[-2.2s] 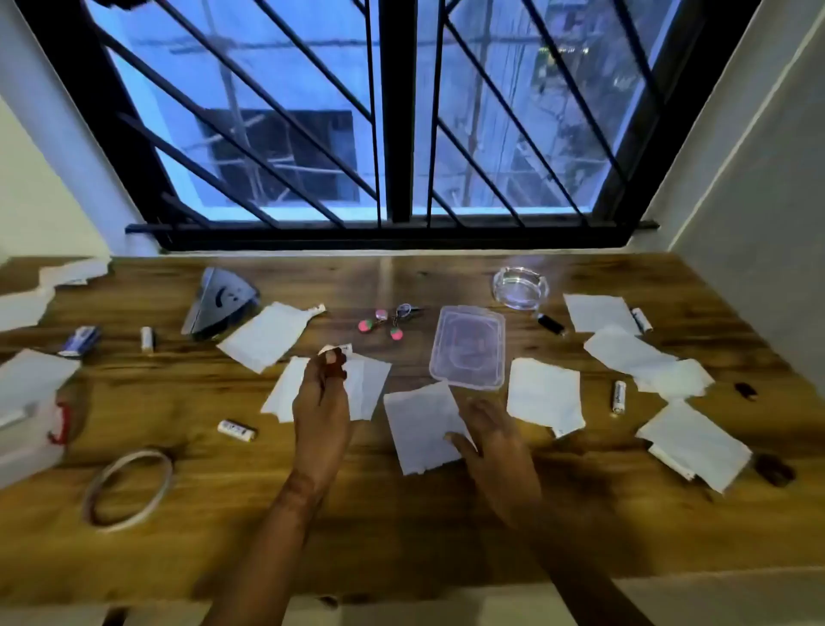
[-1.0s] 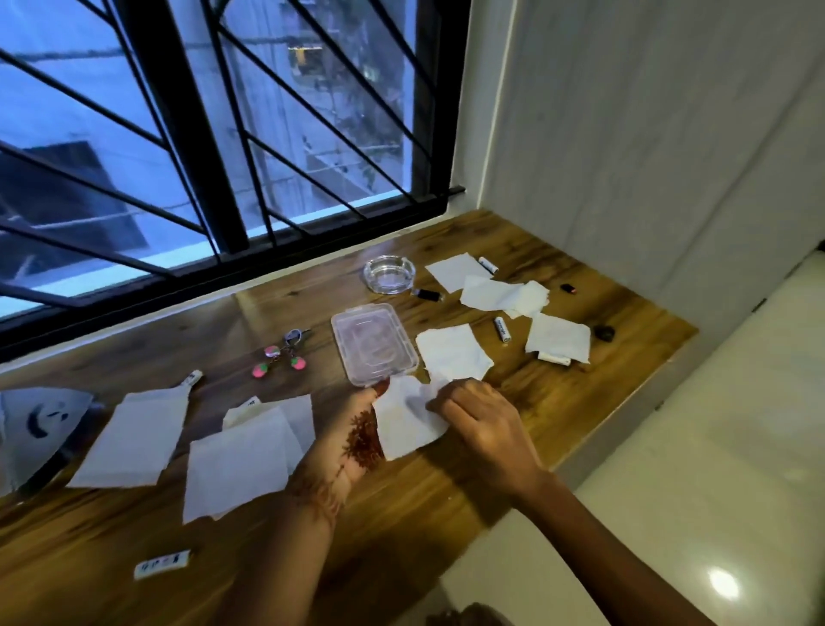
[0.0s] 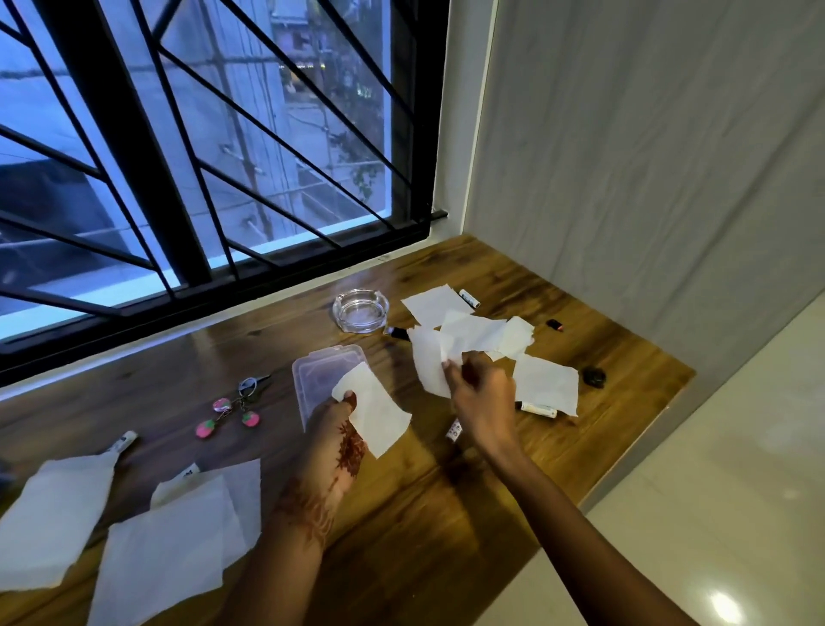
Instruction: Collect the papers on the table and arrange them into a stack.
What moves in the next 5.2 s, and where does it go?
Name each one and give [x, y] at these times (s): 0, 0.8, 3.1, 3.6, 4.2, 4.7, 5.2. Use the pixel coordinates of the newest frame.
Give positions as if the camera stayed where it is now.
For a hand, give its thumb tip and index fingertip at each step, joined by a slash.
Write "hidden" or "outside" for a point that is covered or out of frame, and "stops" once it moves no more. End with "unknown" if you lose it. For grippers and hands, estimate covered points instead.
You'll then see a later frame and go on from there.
white paper sheet: [432, 360] [441, 376] hidden hidden hidden hidden hidden
white paper sheet: [547, 385] [533, 382] [440, 359] hidden hidden hidden hidden
white paper sheet: [512, 337] [512, 337] [491, 320] [451, 312] [456, 354] hidden hidden
white paper sheet: [472, 332] [472, 332] [472, 332] [472, 332] [472, 332] [472, 332] [431, 330]
stack of white papers: hidden [437, 377] [438, 358] [443, 356] [450, 354] [432, 355] [434, 349]
left hand: [359, 392]/[364, 392] [433, 361]/[413, 376] [426, 347]/[431, 348] unknown
right hand: [450, 357]/[450, 360] [543, 354]/[543, 348] [514, 309]/[515, 322] [484, 287]/[473, 296] [467, 309]/[473, 326] [492, 345]/[488, 343] [441, 302]/[435, 321]

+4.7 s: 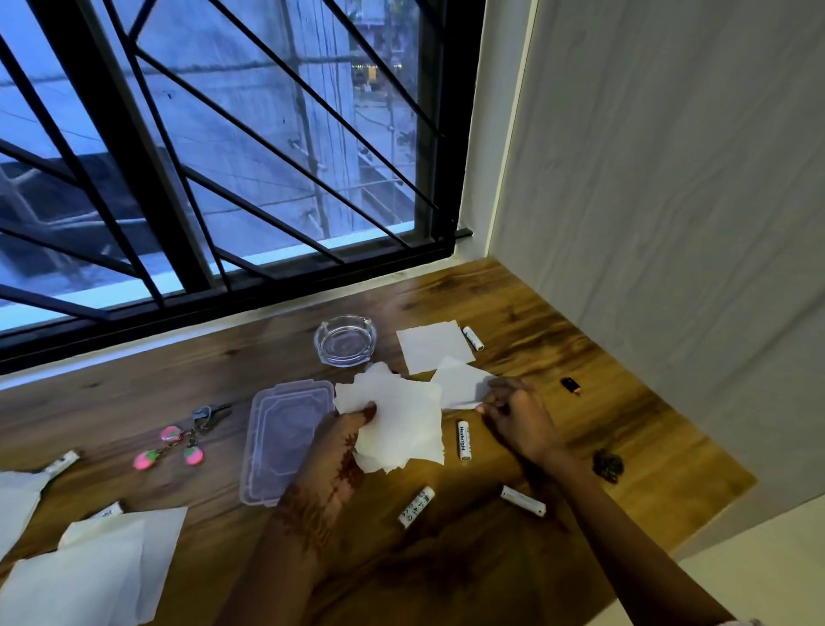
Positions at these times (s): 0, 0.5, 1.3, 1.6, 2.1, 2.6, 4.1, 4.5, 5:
white paper sheet: [462, 385] [386, 393] hidden hidden hidden hidden hidden hidden hidden
white paper sheet: [433, 346] [433, 346] [434, 347] [435, 343] [423, 377] hidden hidden hidden hidden
white paper sheet: [71, 581] [71, 581] [71, 581] [71, 581] [71, 581] [71, 581] outside hidden hidden
white paper sheet: [155, 542] [155, 542] [155, 542] [155, 542] [155, 542] [155, 542] [155, 542] [122, 556] outside
stack of white papers: [393, 417] [395, 412] [371, 403] [384, 398] [411, 380] [69, 494] outside outside outside
left hand: [375, 402]/[378, 401] [379, 380]/[400, 383] [357, 390]/[367, 390] [362, 385]/[382, 383] [370, 355]/[415, 355] [42, 512]/[86, 491] outside outside unknown
right hand: [483, 404]/[480, 399] [404, 359]/[394, 382] [421, 366]/[418, 362] [455, 334]/[450, 340] [403, 398]/[391, 385] [124, 496]/[153, 485] outside outside/[30, 614] outside

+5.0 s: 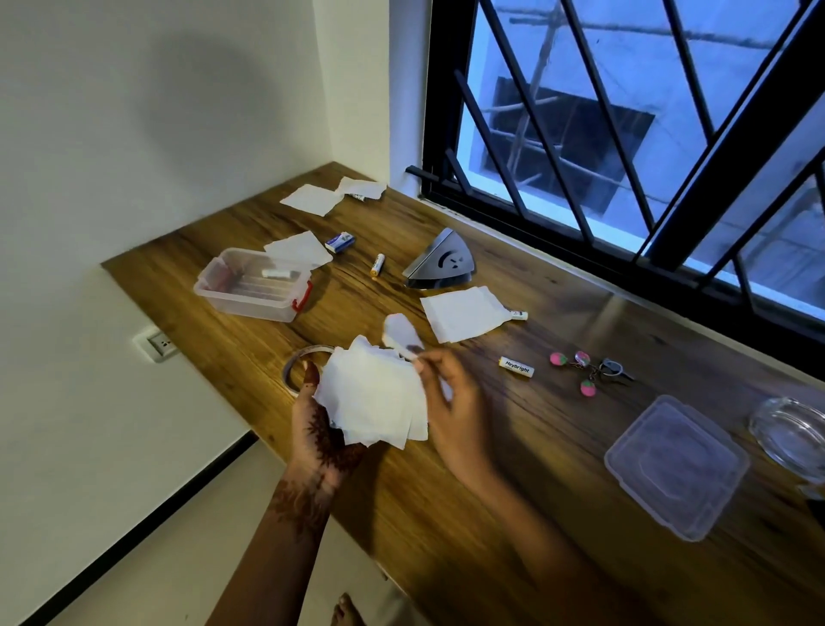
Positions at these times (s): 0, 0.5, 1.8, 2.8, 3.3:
white paper sheet: [406, 341] [365, 378] hidden hidden hidden
white paper sheet: [464, 314] [464, 314] [288, 305] hidden hidden
white paper sheet: [298, 250] [298, 250] [298, 250] [296, 244] [192, 217]
stack of white papers: [366, 387] [355, 378] [256, 297] [194, 262] [194, 248]
right hand: [417, 362]/[408, 355] [384, 354]/[381, 340] [213, 326]/[219, 313] [315, 255]/[317, 255] [191, 219]/[196, 222]

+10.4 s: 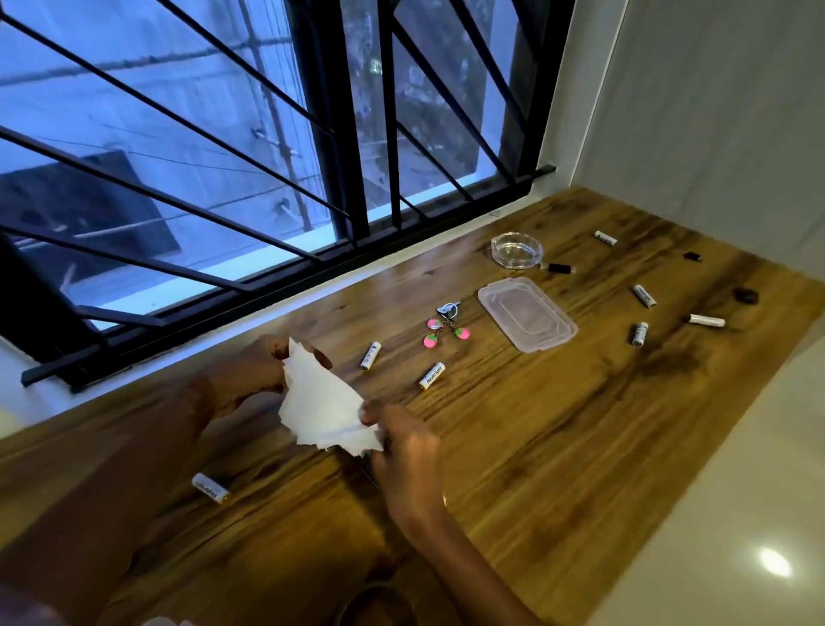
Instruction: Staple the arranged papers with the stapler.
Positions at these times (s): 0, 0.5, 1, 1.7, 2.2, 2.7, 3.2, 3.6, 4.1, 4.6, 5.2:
stack of white papers: [325, 404] [315, 407] [334, 408] [340, 410] [352, 415] [383, 383] [609, 266] [658, 212] [629, 176] [620, 182] [628, 184]
metal smiley-face napkin holder: hidden hidden [349, 406] [334, 429] [336, 435] [361, 394] [591, 274] [640, 215] [614, 178] [605, 184] [609, 189]
right hand: [379, 449]/[360, 413] [369, 444]/[352, 411] [369, 446]/[364, 427] [375, 448]/[367, 433] [366, 472]/[385, 423] [400, 435]/[403, 412] [624, 313]/[622, 285] [667, 245]/[667, 237] [634, 201]/[631, 197] [623, 203]/[621, 201] [664, 197]/[668, 175]

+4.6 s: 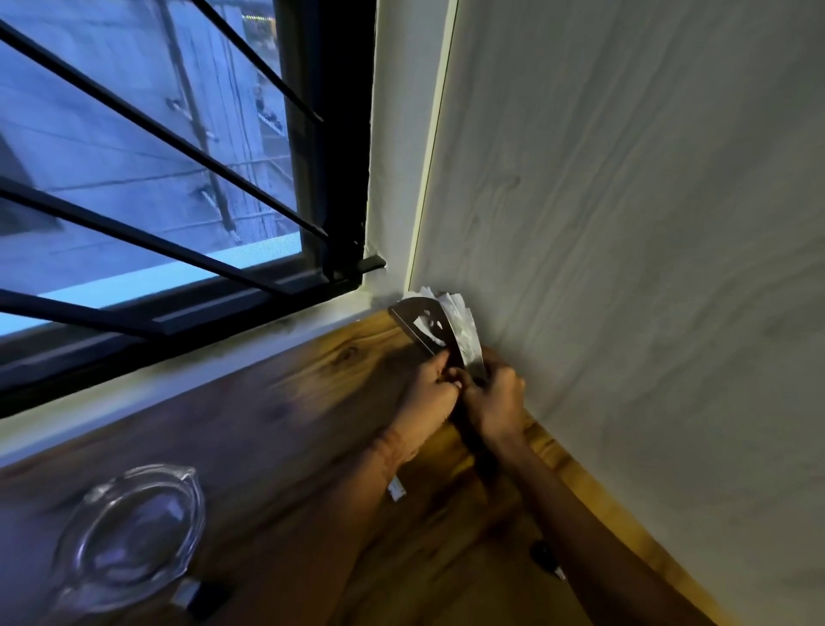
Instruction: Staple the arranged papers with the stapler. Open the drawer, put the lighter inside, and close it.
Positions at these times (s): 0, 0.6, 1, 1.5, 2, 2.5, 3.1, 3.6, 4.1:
left hand: [453, 391]/[458, 353] [425, 565]/[423, 483] unknown
right hand: [459, 370]/[458, 364] [458, 497]/[485, 420] unknown

